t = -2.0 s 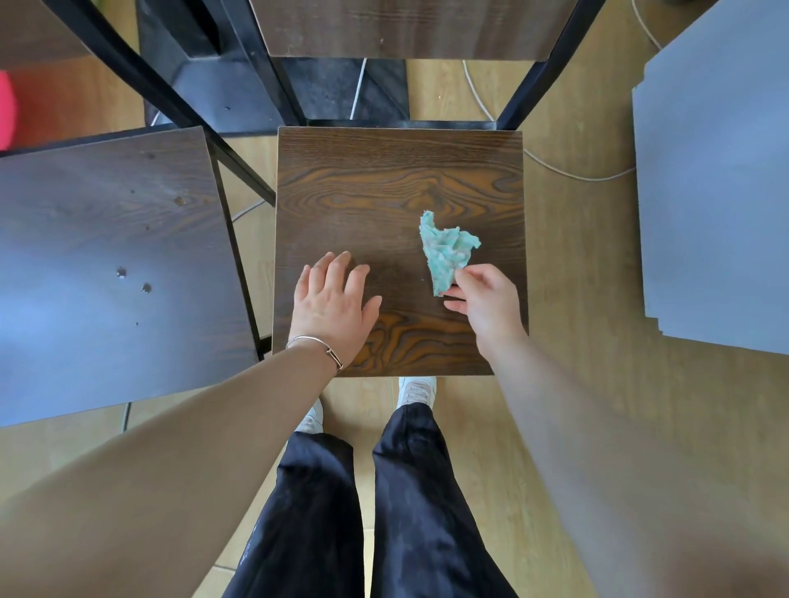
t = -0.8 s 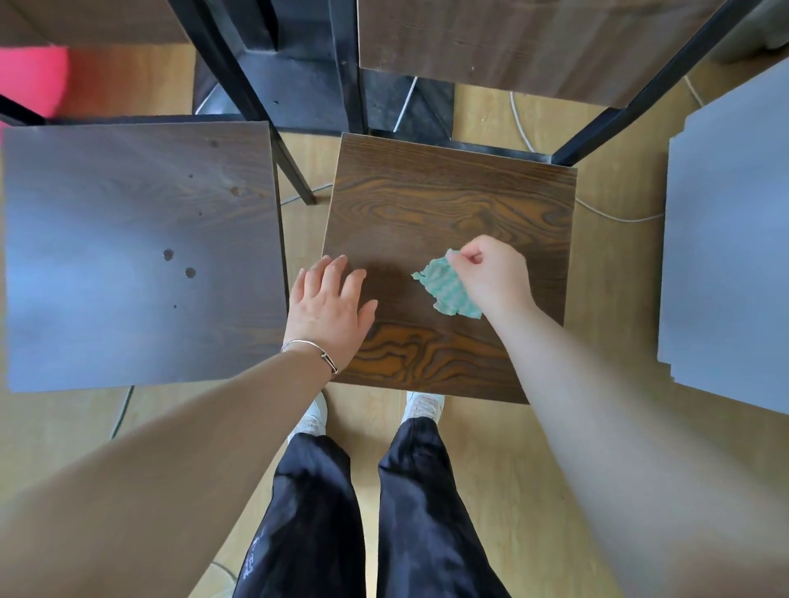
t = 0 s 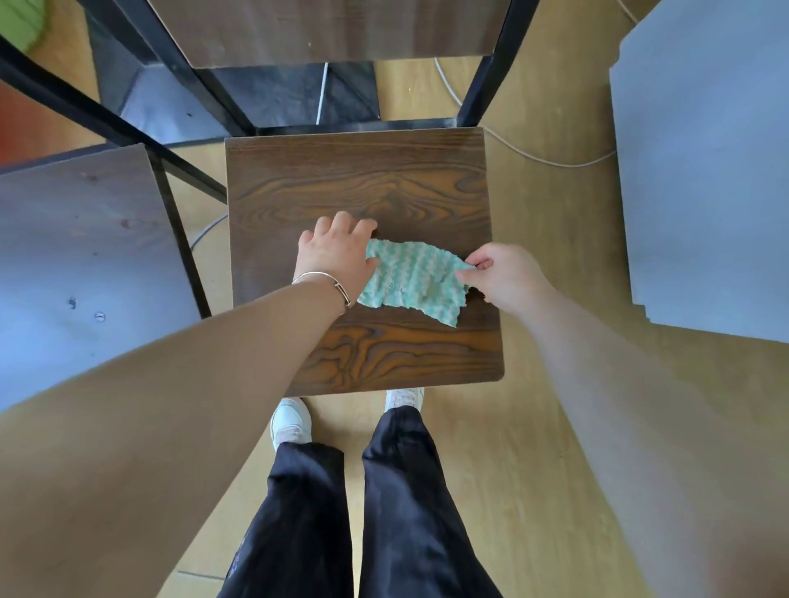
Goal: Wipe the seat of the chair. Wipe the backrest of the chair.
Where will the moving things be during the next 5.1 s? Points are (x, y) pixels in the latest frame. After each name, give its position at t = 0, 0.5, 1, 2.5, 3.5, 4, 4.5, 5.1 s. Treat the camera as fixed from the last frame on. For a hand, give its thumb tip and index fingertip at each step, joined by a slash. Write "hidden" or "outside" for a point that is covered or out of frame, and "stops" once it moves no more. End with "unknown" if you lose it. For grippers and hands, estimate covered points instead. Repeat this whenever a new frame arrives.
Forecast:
green and white striped cloth: (414, 279) (407, 242) (399, 260) (342, 221) outside (229, 108) (230, 112) outside
left hand: (374, 253)/(369, 221) (345, 220)/(344, 216) (331, 298)/(329, 276) (218, 240)/(197, 215) (85, 86)/(64, 37) (147, 166)/(141, 130) (141, 188)/(115, 148) (92, 87)/(51, 31)
right hand: (457, 269)/(468, 262) (475, 230)/(473, 226) (462, 274)/(463, 273) (331, 227)/(340, 217) outside (204, 103)/(214, 117) (209, 109)/(217, 120) outside

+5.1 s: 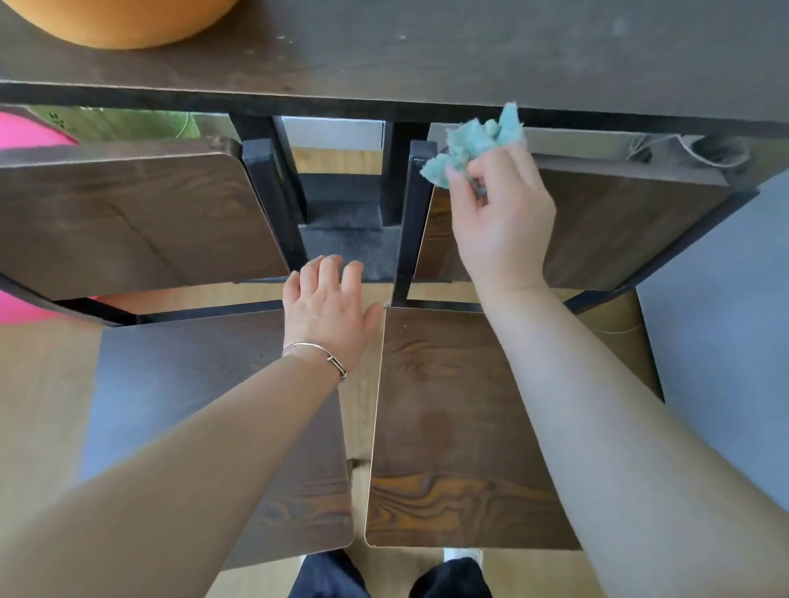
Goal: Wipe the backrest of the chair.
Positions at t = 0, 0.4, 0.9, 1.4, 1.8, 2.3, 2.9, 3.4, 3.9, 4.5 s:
green and white striped cloth: (473, 145) (450, 271) (536, 163) (486, 270) (595, 173) (535, 264) (556, 279) (641, 233) (753, 167) (603, 297)
left hand: (375, 298)/(354, 262) (382, 314)/(355, 288) (404, 296)/(372, 272) (409, 313)/(375, 293) (441, 305)/(406, 278) (449, 327)/(413, 300) (484, 329)/(445, 301) (527, 322)/(485, 294) (533, 328)/(493, 300) (514, 344)/(480, 320)
right hand: (457, 163)/(476, 179) (443, 282)/(452, 288) (525, 174)/(538, 194) (477, 283)/(486, 284) (581, 185)/(591, 197) (529, 274)/(534, 281) (546, 292)/(554, 298) (625, 246)/(637, 262) (739, 180)/(744, 202) (594, 302)/(604, 313)

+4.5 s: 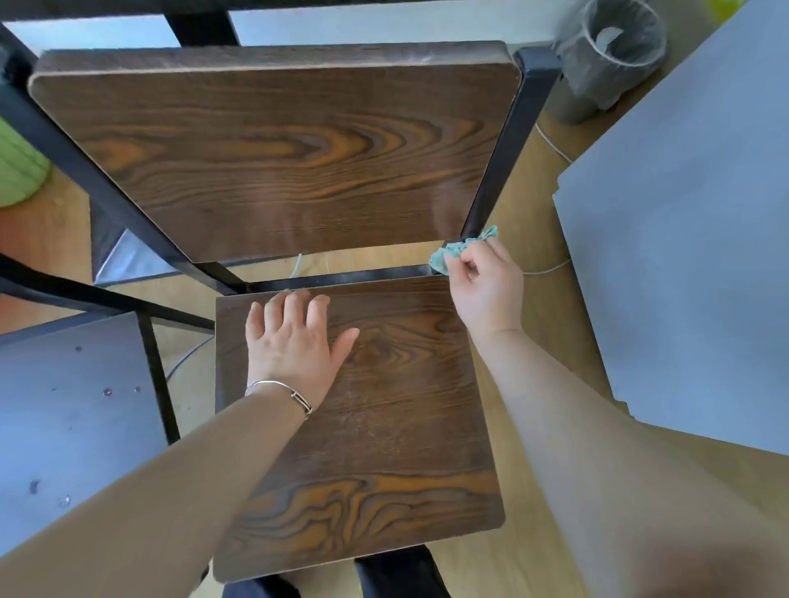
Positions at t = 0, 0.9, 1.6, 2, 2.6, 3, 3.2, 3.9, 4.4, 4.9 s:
green and white striped cloth: (459, 250) (469, 411) (462, 416) (434, 373) (391, 410) (342, 351) (343, 461) (270, 376) (354, 418) (426, 357)
left hand: (350, 327)/(318, 301) (359, 383)/(329, 355) (354, 428)/(324, 393) (340, 418)/(311, 385) (310, 446)/(284, 413) (270, 431)/(245, 402) (264, 429)/(241, 398) (219, 449)/(197, 416) (276, 452)/(252, 420) (345, 440)/(320, 406)
right hand: (450, 258)/(463, 270) (481, 404)/(485, 418) (466, 405)/(475, 414) (439, 370)/(447, 366) (391, 403)/(402, 403) (352, 359)/(358, 358) (348, 474)/(352, 480) (277, 383)/(283, 382) (365, 432)/(362, 432) (435, 363)/(437, 365)

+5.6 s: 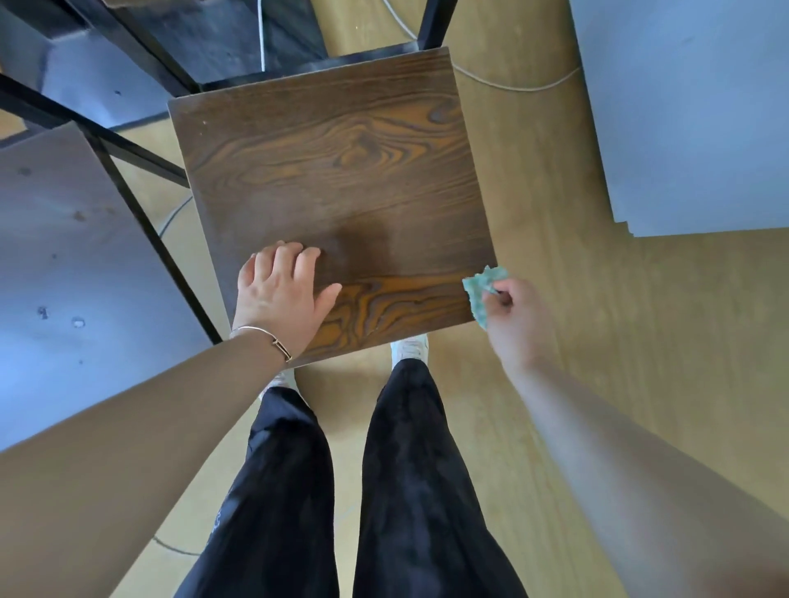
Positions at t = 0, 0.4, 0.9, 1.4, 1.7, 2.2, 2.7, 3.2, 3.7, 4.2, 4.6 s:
green and white striped cloth: (483, 291) (319, 321) (212, 181) (182, 129) (232, 267) (332, 233) (378, 241) (273, 217) (199, 94) (243, 263) (286, 333)
left hand: (332, 286)/(307, 254) (252, 298)/(226, 267) (166, 273)/(140, 247) (146, 269)/(123, 247) (166, 304)/(143, 278) (228, 321)/(197, 297) (260, 314)/(231, 294) (195, 274)/(167, 256) (145, 167)/(116, 146) (162, 269)/(139, 250) (198, 338)/(174, 315)
right hand: (493, 293)/(493, 291) (323, 329)/(323, 333) (223, 180)/(227, 178) (177, 117)/(186, 115) (234, 278)/(238, 273) (339, 236)/(344, 234) (377, 238)/(390, 249) (265, 207)/(284, 217) (197, 78)/(204, 75) (251, 280)/(254, 285) (289, 349)/(297, 352)

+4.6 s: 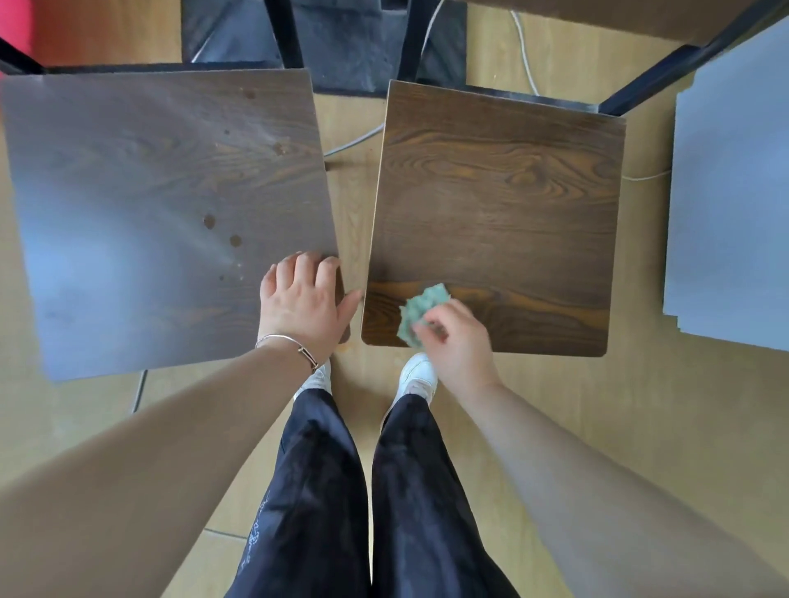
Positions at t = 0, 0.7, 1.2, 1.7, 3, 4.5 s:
green and white striped cloth: (422, 312) (523, 327) (411, 321) (341, 324) (493, 237) outside
left hand: (355, 290)/(329, 262) (371, 293)/(348, 266) (315, 296)/(288, 271) (289, 305)/(258, 282) (430, 257)/(402, 228) outside
right hand: (419, 327)/(428, 332) (514, 332)/(523, 342) (407, 331)/(415, 341) (338, 327)/(345, 330) (504, 241)/(501, 225) outside

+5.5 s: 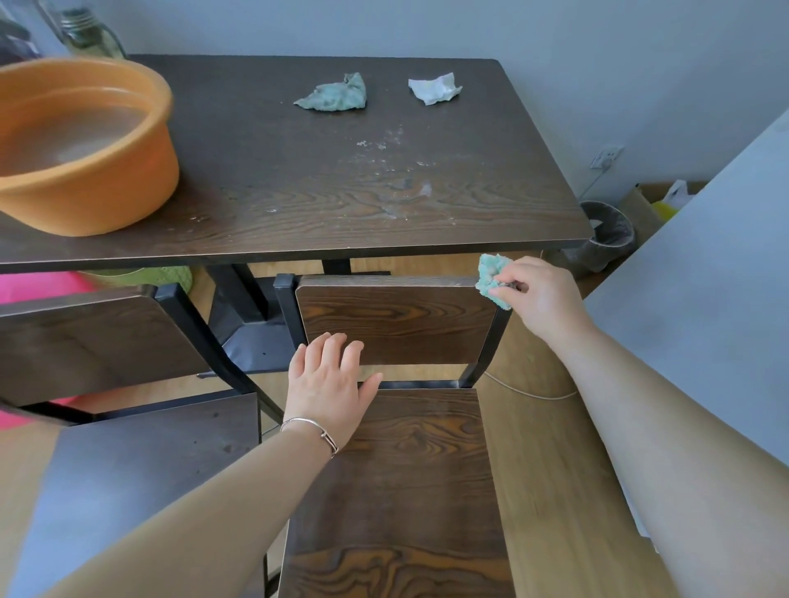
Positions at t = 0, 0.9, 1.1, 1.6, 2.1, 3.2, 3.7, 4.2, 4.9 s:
green and white striped cloth: (494, 279) (289, 276) (307, 275) (444, 277) (541, 303) (518, 300) (483, 375) (462, 399) (415, 453)
left hand: (376, 370)/(356, 346) (285, 366)/(273, 336) (296, 347)/(280, 320) (358, 305)/(340, 281) (396, 335)/(378, 314) (410, 383)/(390, 369) (398, 414)/(379, 398) (384, 440)/(368, 421) (369, 470)/(354, 447)
right hand: (493, 291)/(497, 281) (294, 292)/(301, 282) (315, 292)/(316, 282) (448, 296)/(450, 280) (542, 315)/(546, 309) (511, 306)/(521, 304) (481, 377)/(485, 378) (460, 396)/(467, 402) (409, 464)/(428, 440)

